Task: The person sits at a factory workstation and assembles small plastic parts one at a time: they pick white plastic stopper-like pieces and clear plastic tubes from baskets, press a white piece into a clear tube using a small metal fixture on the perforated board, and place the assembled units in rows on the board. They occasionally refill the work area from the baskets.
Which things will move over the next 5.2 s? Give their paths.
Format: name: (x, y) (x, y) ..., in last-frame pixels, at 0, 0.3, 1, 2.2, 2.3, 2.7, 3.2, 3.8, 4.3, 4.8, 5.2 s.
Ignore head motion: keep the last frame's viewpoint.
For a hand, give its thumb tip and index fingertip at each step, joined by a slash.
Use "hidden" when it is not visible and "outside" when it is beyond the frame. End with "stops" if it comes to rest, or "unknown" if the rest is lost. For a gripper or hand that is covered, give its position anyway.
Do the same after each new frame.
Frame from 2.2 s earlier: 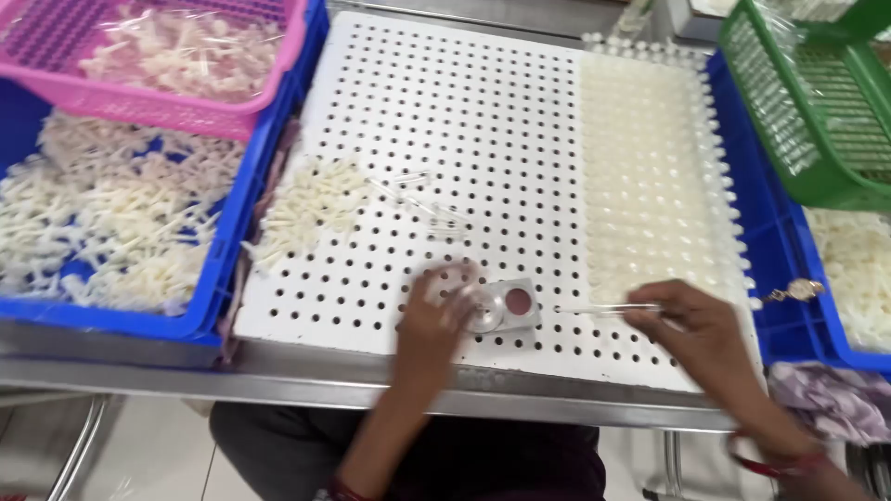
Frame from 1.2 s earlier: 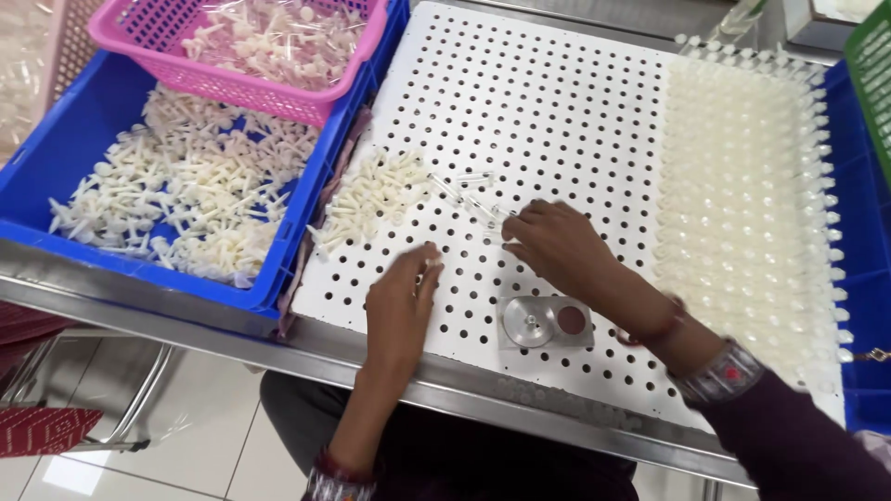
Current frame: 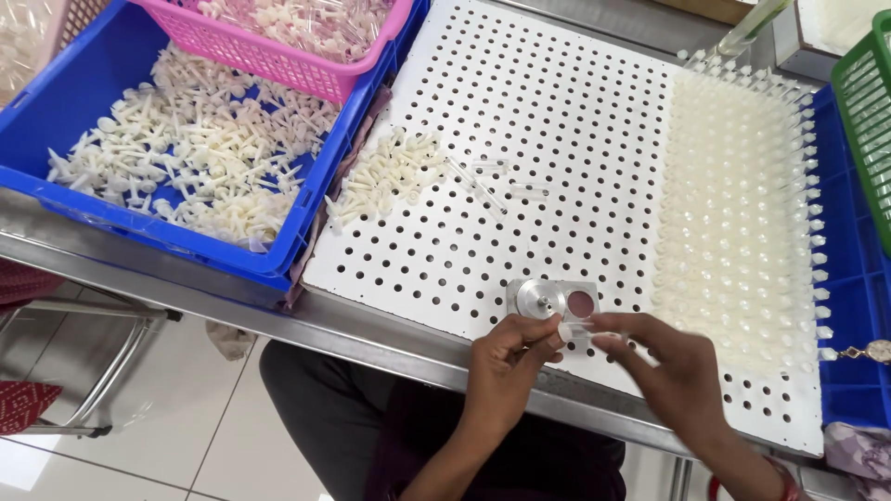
clear plastic tube: (588, 328) (603, 343) (806, 391) hidden hidden hidden hidden hidden hidden hidden hidden
white plastic stopper: (562, 330) (579, 341) hidden hidden hidden hidden hidden hidden hidden hidden hidden
clear plastic tube: (526, 192) (526, 192) (526, 192) (602, 311) (600, 311) (591, 341) (647, 332) hidden hidden hidden hidden
white plastic stopper: hidden hidden hidden (475, 272) (505, 305) (566, 340) (596, 336) hidden hidden hidden hidden
clear plastic tube: (487, 167) (487, 167) (487, 167) (487, 167) (487, 167) (487, 167) (487, 167) (487, 167) (611, 272) (608, 316) (605, 346)
white plastic stopper: hidden hidden hidden hidden hidden hidden hidden hidden (414, 240) (551, 324) (578, 345)
left hand: (556, 339)/(562, 321) (573, 358)/(584, 340) (421, 214)/(423, 195) (486, 289)/(482, 280) (504, 320)/(504, 309) (559, 352)/(561, 328) (544, 333)/(534, 300) (409, 255)/(413, 228) (411, 263)/(410, 241) (545, 335)/(548, 320) (566, 345)/(574, 329)
right hand: (600, 345)/(593, 320) (613, 349)/(601, 330) (799, 390)/(815, 381) (601, 334)/(592, 300) (601, 336)/(592, 298) (612, 349)/(596, 329) (658, 343)/(654, 326) (544, 277)/(544, 259) (601, 278)/(597, 264) (607, 334)/(598, 310) (606, 363)/(606, 336)

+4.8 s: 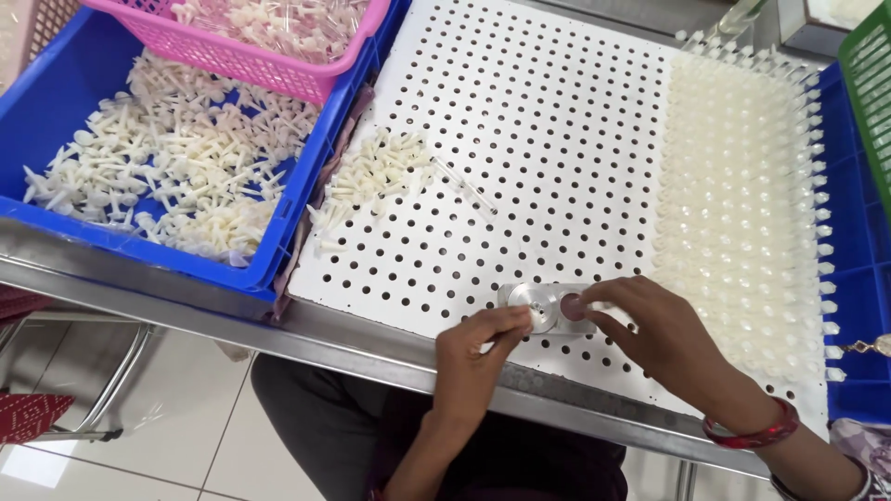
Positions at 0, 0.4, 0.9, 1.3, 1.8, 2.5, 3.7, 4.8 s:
clear plastic tube: (590, 306) (586, 340) (715, 372) hidden hidden hidden hidden hidden
white plastic stopper: (533, 317) (562, 336) (694, 364) hidden hidden hidden hidden hidden
clear plastic tube: (477, 198) (477, 198) (477, 198) (477, 198) (603, 250) (597, 313) (714, 368) hidden
white plastic stopper: hidden hidden hidden hidden hidden (511, 320) (691, 365) hidden
clear plastic tube: hidden hidden hidden hidden hidden (475, 164) (475, 164) (576, 291)
left hand: (527, 329)/(529, 314) (549, 337)/(557, 321) (458, 243)/(454, 218) (449, 274)/(443, 250) (419, 195)/(422, 178) (506, 328)/(508, 314) (365, 235)/(347, 199) (440, 301)/(437, 294)
right hand: (590, 324)/(580, 300) (588, 355)/(587, 327) (699, 388)/(710, 369) (559, 295)/(565, 274) (597, 271)/(595, 240) (604, 328)/(595, 302) (700, 375)/(708, 365) (596, 308)/(586, 282)

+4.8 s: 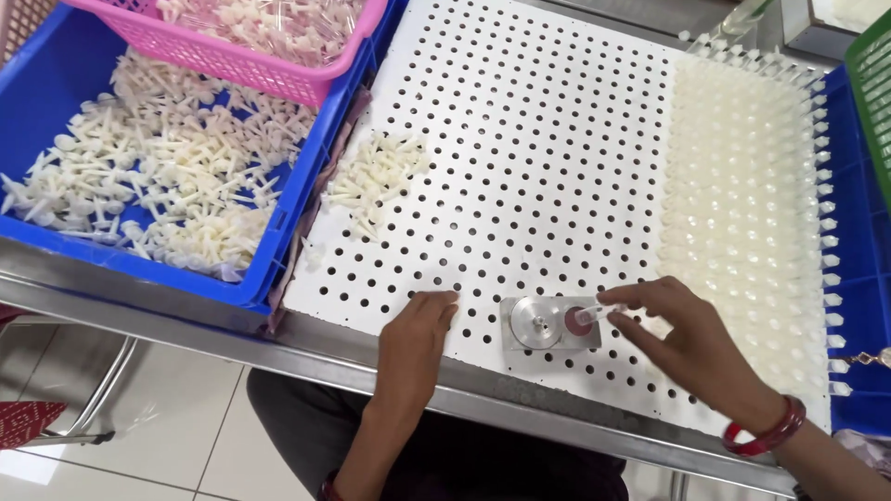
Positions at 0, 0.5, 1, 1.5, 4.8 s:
clear plastic tube: (599, 312) (619, 338) (597, 375) (820, 425) hidden
white plastic stopper: (454, 299) (549, 347) (559, 355) (774, 407) hidden
left hand: (453, 314)/(450, 306) (542, 361)/(545, 345) (555, 376)/(568, 353) (499, 337)/(507, 315) (498, 125)/(520, 141)
right hand: (614, 326)/(604, 299) (615, 350)/(615, 318) (600, 380)/(593, 347) (754, 412)/(766, 395) unknown

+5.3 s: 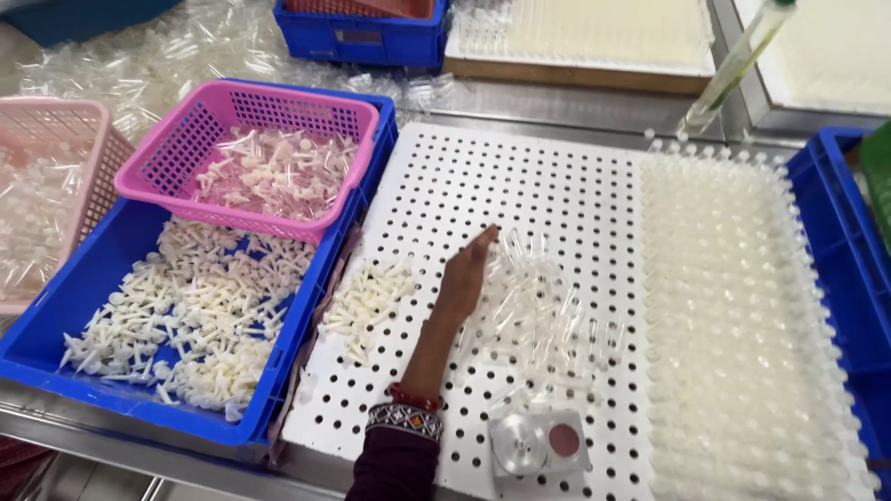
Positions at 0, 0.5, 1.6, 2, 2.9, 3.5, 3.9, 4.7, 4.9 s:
clear plastic tube: hidden hidden hidden (596, 429) (550, 432) (564, 476) (650, 475) hidden hidden
white plastic stopper: hidden hidden hidden (489, 453) (458, 465) (536, 478) (612, 475) hidden hidden
left hand: (481, 239)/(492, 230) (472, 236)/(484, 231) (436, 336)/(436, 314) (487, 450)/(498, 427) (453, 492)/(457, 472) (526, 485)/(530, 462) (517, 467)/(508, 435) (396, 375)/(395, 348) (397, 399)/(389, 378)

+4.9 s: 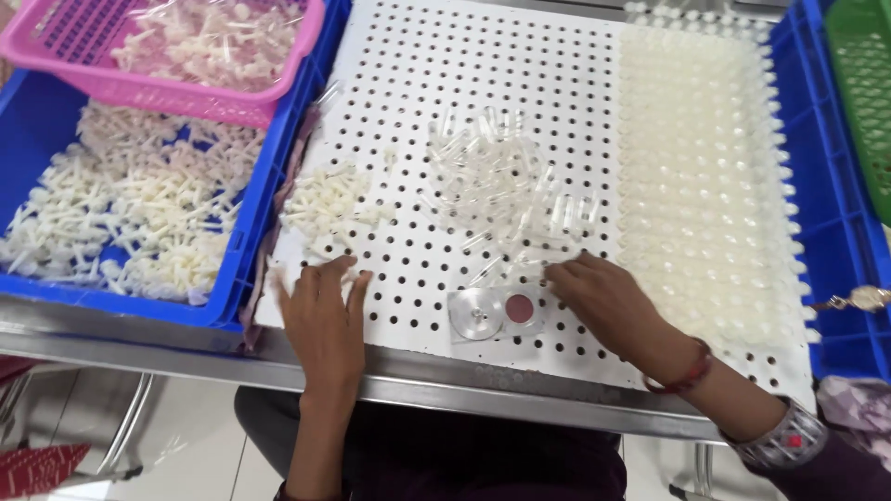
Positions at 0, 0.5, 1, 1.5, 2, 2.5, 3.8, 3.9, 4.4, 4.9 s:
clear plastic tube: (548, 273) (541, 304) (550, 305) (552, 336) (776, 359) hidden hidden hidden hidden hidden
white plastic stopper: hidden (413, 329) (483, 333) (529, 341) (753, 351) hidden hidden hidden hidden hidden
clear plastic tube: hidden hidden hidden hidden hidden hidden (553, 313) (561, 319) (568, 352) (788, 361)
white plastic stopper: hidden hidden hidden hidden hidden hidden (492, 350) (502, 347) (545, 355) (771, 353)
left hand: (361, 278)/(350, 256) (408, 348)/(411, 333) (481, 348)/(483, 334) (525, 358)/(531, 340) (388, 256)/(372, 226) (331, 266)/(340, 236) (488, 364)/(488, 350) (497, 360)/(496, 336) (530, 371)/(541, 352) (396, 251)/(379, 215)
right hand: (562, 295)/(552, 285) (550, 315)/(539, 291) (553, 319)/(545, 294) (561, 339)/(552, 321) (777, 369)/(792, 354) (602, 298)/(589, 279) (560, 330)/(557, 302) (572, 339)/(565, 318) (579, 353)/(568, 334) (776, 365)/(791, 355)

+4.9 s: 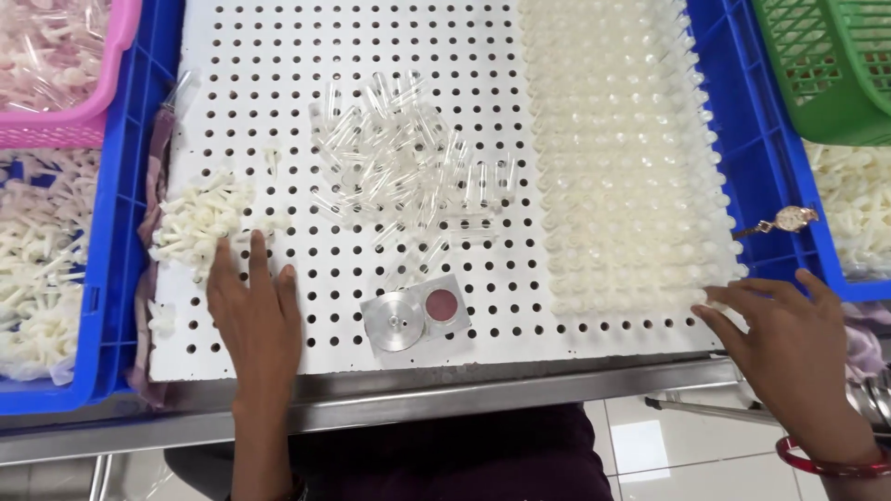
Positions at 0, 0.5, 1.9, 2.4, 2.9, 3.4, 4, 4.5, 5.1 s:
clear plastic tube: hidden (461, 223) (493, 394) (786, 313) hidden hidden hidden hidden hidden
white plastic stopper: hidden (259, 311) (464, 404) hidden hidden hidden hidden hidden hidden
clear plastic tube: hidden hidden hidden hidden hidden (446, 259) (434, 298) (427, 349) (587, 326)
white plastic stopper: hidden hidden hidden hidden hidden hidden (357, 318) (403, 354) (566, 325)
left hand: (289, 271)/(257, 236) (267, 303)/(257, 281) (445, 427)/(449, 412) (308, 328)/(305, 306) (286, 341)/(282, 321) (271, 239)/(271, 206) (362, 336)/(358, 318) (398, 367)/(399, 352) (360, 358)/(362, 341)
right hand: (704, 311)/(718, 296) (491, 251)/(491, 245) (500, 398)/(488, 383) (742, 303)/(761, 294) (694, 277)/(706, 252) (468, 269)/(444, 256) (446, 316)/(421, 291) (439, 363)/(430, 335) (578, 345)/(585, 321)

